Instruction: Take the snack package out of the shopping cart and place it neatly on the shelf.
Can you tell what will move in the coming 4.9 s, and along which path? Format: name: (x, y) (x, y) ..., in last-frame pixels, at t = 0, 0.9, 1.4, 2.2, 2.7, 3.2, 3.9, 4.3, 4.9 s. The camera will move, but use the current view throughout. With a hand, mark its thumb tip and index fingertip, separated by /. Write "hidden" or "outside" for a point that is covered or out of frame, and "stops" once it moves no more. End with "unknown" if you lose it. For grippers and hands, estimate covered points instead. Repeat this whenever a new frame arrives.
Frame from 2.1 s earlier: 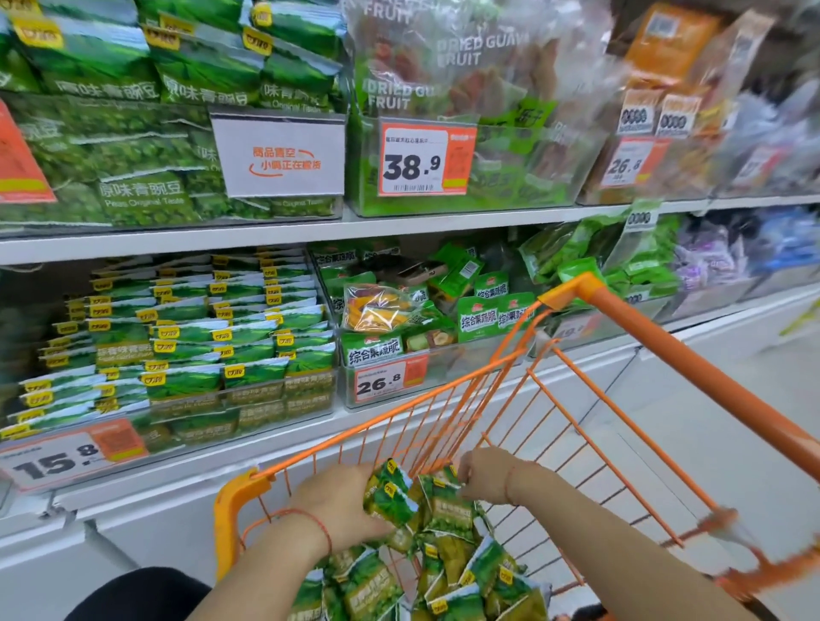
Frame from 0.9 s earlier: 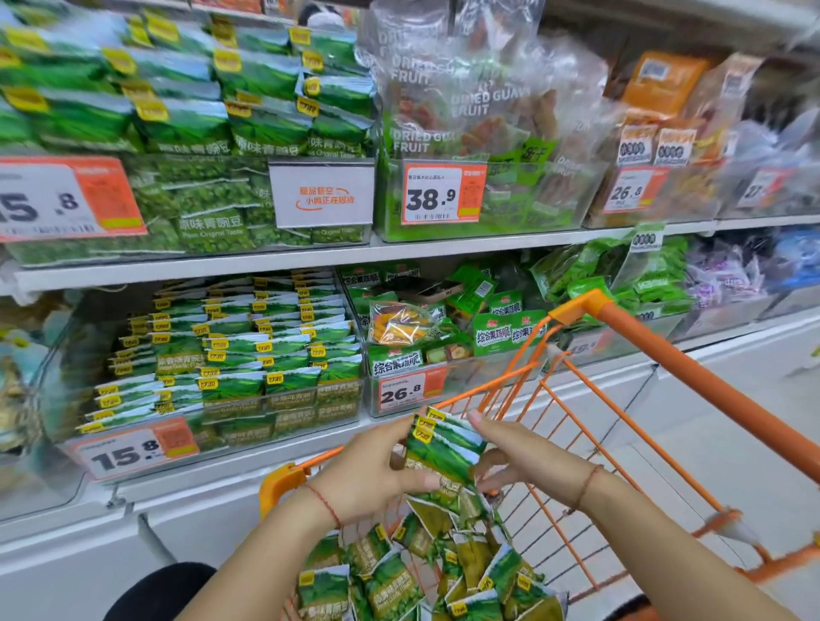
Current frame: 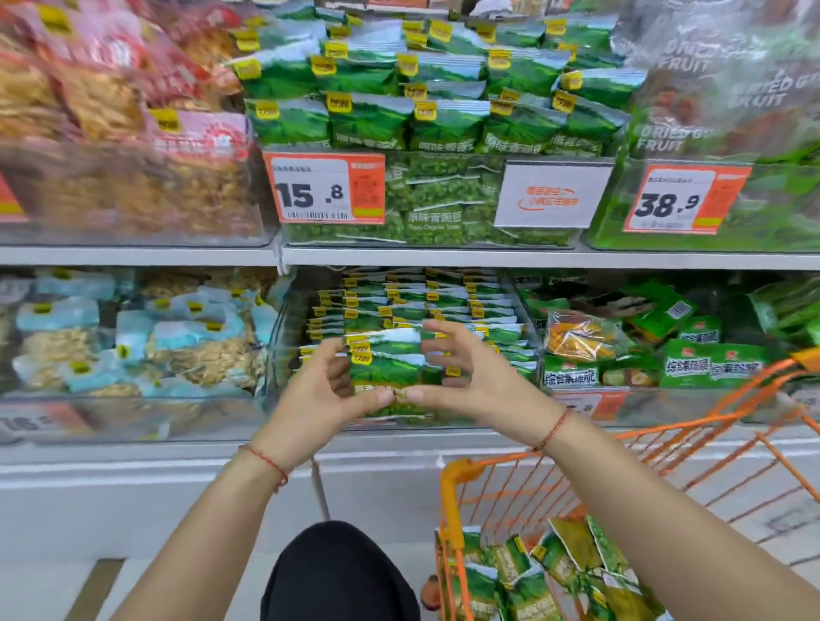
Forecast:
stack of green pea snack packets: (388, 364) (365, 337) (366, 342) (362, 351) stops
stack of green pea snack packets: hidden hidden hidden hidden (511, 567) (520, 567) (629, 526) (636, 479) (709, 473)
left hand: (402, 399)/(365, 344) (371, 345)/(338, 319) (375, 352)/(333, 310) (531, 525)/(537, 507) unknown
right hand: (406, 391)/(416, 323) (486, 333)/(501, 308) (488, 333)/(500, 307) (570, 526)/(568, 521) (521, 614)/(511, 538) (534, 598)/(527, 550) (660, 495)/(658, 461) (665, 476)/(653, 469) (695, 455)/(694, 452)

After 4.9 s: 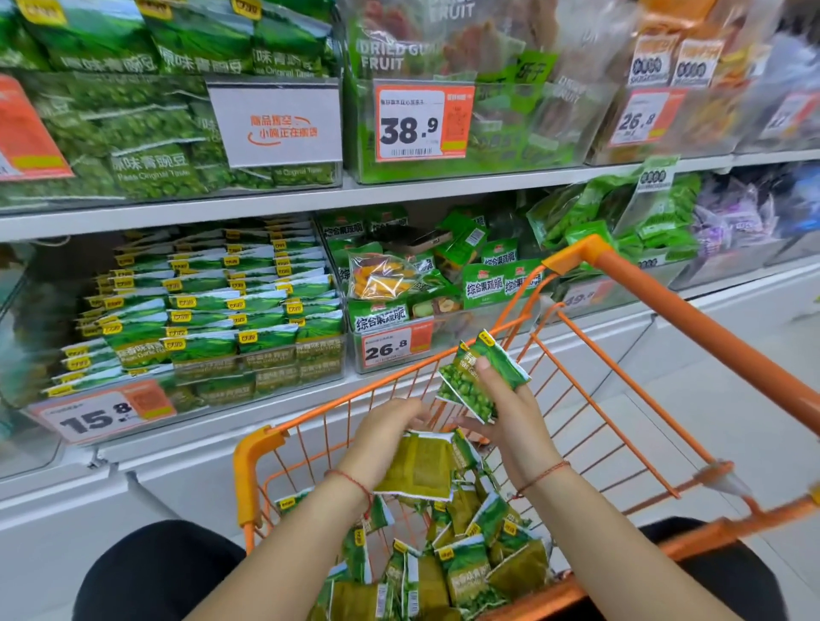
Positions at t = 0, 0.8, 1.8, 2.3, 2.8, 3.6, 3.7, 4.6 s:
stack of green pea snack packets: (482, 376) (448, 404) (331, 365) (161, 382) (112, 337) (126, 351) (126, 354) (133, 357)
left hand: (423, 421)/(423, 438) (416, 421)/(438, 418) (322, 357)/(294, 312) (165, 380)/(163, 341) (129, 343)/(105, 301) (128, 337)/(108, 368) (130, 336)/(85, 369) (127, 331)/(97, 368)
right hand: (471, 364)/(471, 361) (467, 386)/(449, 384) (361, 357)/(348, 346) (167, 369)/(194, 333) (110, 337)/(124, 291) (123, 343)/(135, 320) (130, 347)/(140, 323) (149, 352)/(165, 334)

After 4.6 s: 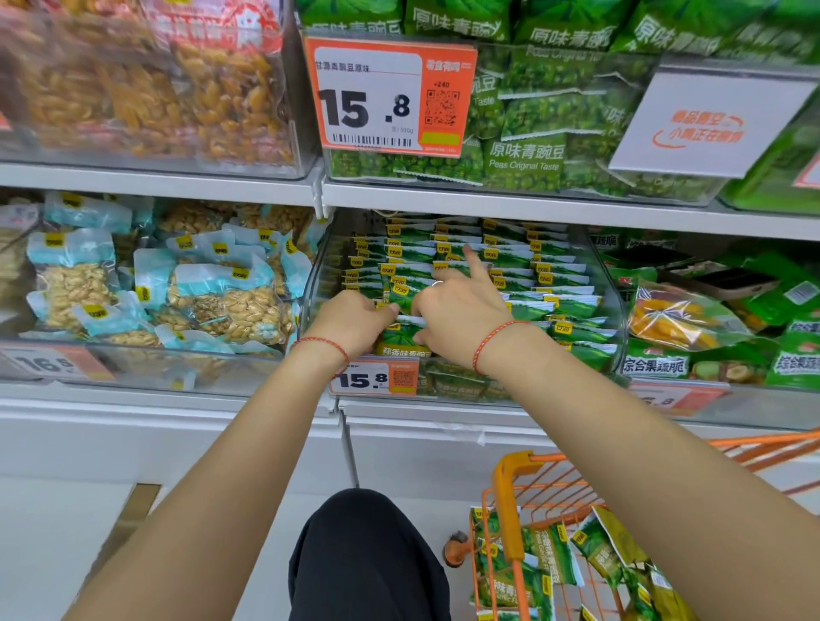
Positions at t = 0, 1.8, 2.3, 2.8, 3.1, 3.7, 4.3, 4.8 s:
stack of green pea snack packets: hidden hidden hidden (656, 592) (648, 585) (645, 562) (645, 551) (722, 551)
left hand: (399, 306)/(375, 336) outside outside (663, 599)/(641, 575) (648, 578)/(630, 556) (650, 546)/(627, 522) (669, 512)/(638, 516) (716, 517)/(707, 513)
right hand: (414, 332)/(424, 316) outside outside outside outside/(700, 569) outside/(712, 617) (778, 530)/(813, 503) (729, 563)/(759, 534)

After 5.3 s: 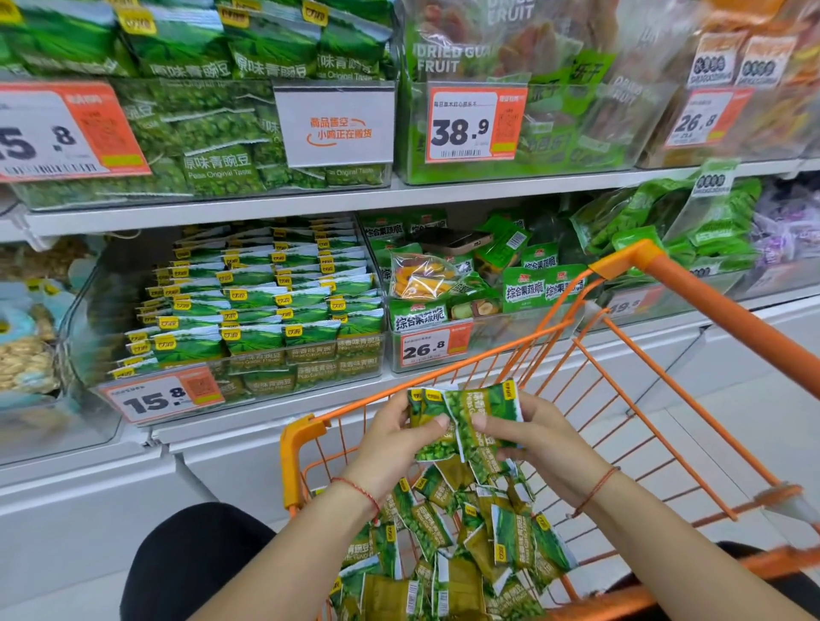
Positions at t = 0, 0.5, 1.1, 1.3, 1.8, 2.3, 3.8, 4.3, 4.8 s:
stack of green pea snack packets: (466, 425) (467, 439) (444, 414) (442, 410) (217, 365) (173, 297) (161, 251) stops
left hand: (459, 409)/(445, 391) (446, 417)/(450, 409) (457, 398)/(446, 387) (454, 385)/(422, 360) (205, 343)/(181, 315) (94, 300)/(85, 273) (113, 325)/(105, 305) (115, 334)/(119, 327) (110, 340)/(107, 331)
right hand: (469, 421)/(471, 412) (469, 434)/(481, 428) (464, 380)/(477, 359) (450, 366)/(463, 346) (203, 392)/(207, 353) (144, 313)/(182, 286) (152, 267)/(161, 214) (159, 247)/(172, 227) (154, 305)/(151, 282)

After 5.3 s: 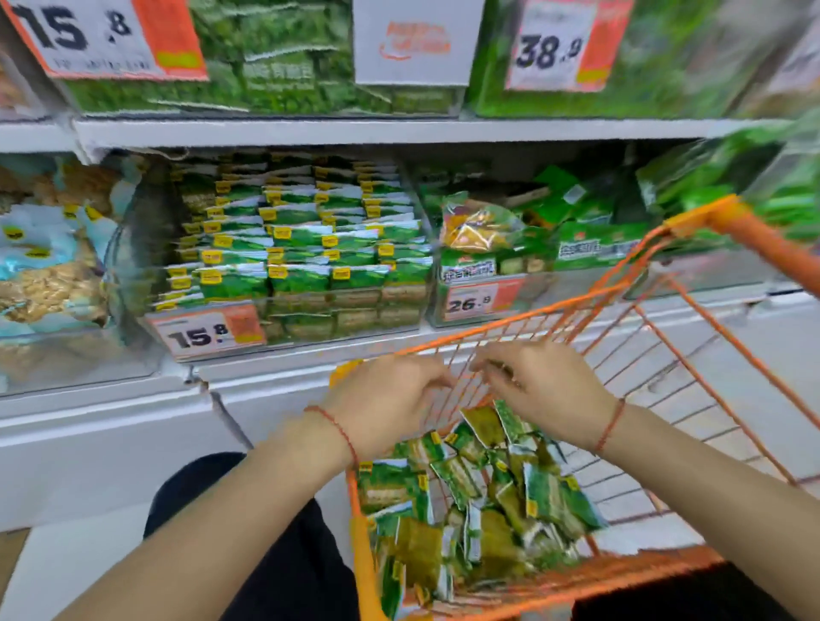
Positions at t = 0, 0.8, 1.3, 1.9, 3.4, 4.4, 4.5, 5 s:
stack of green pea snack packets: hidden (479, 422) (517, 394) (531, 376) (500, 372) (449, 317) (426, 311) (225, 291)
left hand: (436, 379)/(454, 376) (460, 443)/(458, 431) (482, 424)/(477, 429) (472, 336)/(478, 348) (470, 345)/(477, 323) (438, 272)/(400, 249) (404, 262)/(375, 244) (176, 253)/(145, 206)
right hand: (484, 362)/(465, 360) (476, 444)/(490, 404) (527, 397)/(518, 390) (563, 361)/(534, 366) (538, 385)/(502, 364) (455, 290)/(469, 277) (426, 288)/(450, 270) (201, 295)/(228, 248)

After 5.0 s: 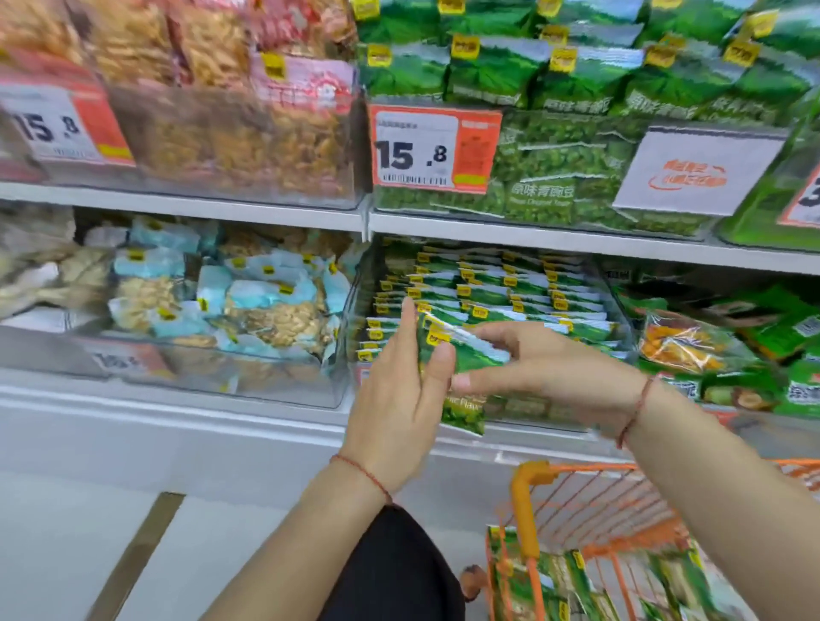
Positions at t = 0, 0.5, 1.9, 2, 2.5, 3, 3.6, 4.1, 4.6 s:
stack of green pea snack packets: (459, 374) (412, 296) (400, 275) (399, 272) (402, 273) (397, 272) stops
left hand: (447, 341)/(409, 287) (345, 276)/(331, 255) (370, 295)/(354, 277) (369, 296)/(354, 277) (368, 295)/(354, 276) (368, 295)/(354, 277) (366, 297)/(354, 277) (368, 298)/(355, 277) (472, 364)/(479, 339)
right hand: (449, 378)/(451, 327) (398, 310)/(411, 278) (392, 288)/(406, 232) (390, 285)/(405, 230) (391, 285)/(404, 245) (385, 277)/(412, 268) (400, 261)/(409, 245) (392, 263)/(407, 240) (653, 469)/(632, 462)

